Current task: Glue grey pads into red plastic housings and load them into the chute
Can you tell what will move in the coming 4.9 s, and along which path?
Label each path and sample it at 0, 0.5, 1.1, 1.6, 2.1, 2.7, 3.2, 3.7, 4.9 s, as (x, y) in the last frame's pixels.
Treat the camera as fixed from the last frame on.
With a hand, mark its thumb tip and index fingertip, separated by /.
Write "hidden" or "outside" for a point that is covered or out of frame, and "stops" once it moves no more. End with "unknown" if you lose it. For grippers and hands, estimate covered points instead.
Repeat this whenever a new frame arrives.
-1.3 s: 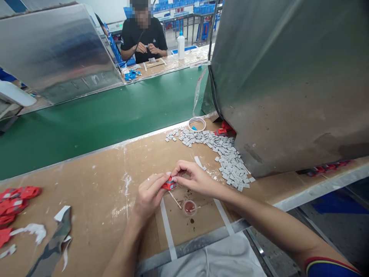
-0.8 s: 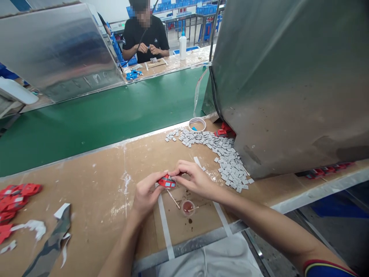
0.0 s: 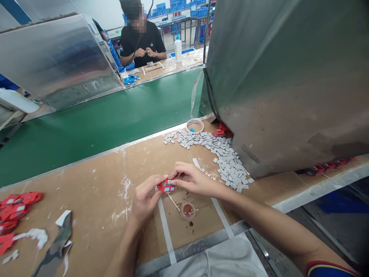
red plastic housing with grey pads: (167, 186) (166, 182) (164, 182) (162, 179) (163, 178) (168, 178) (169, 180) (171, 179) (165, 174)
left hand: (163, 186)/(167, 178) (164, 186)/(165, 173) (167, 188)/(167, 175) (163, 185)/(161, 176) (162, 183)/(163, 181) (165, 183)/(165, 183) (167, 184)/(166, 185) (170, 184)/(169, 186) (166, 182)/(163, 170)
right hand: (170, 183)/(171, 183) (169, 180)/(168, 180) (170, 181)/(173, 185) (167, 183)/(164, 173) (167, 183)/(163, 176) (169, 184)/(165, 178) (170, 184)/(166, 179) (171, 183)/(168, 179) (169, 178)/(166, 171)

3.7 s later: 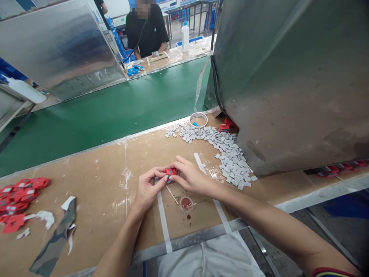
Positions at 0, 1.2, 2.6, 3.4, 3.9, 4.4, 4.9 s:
red plastic housing with grey pads: (171, 172) (164, 167) (164, 172) (162, 171) (164, 173) (174, 177) (319, 171)
left hand: (169, 177)/(168, 179) (165, 175)/(162, 163) (166, 177)/(168, 165) (163, 176)/(164, 163) (166, 177)/(168, 166) (152, 168)/(152, 155) (157, 165)/(154, 158)
right hand: (170, 176)/(167, 172) (168, 171)/(166, 164) (172, 172)/(173, 179) (168, 175)/(165, 174) (170, 174)/(173, 179) (186, 180)/(191, 185) (323, 178)/(319, 179)

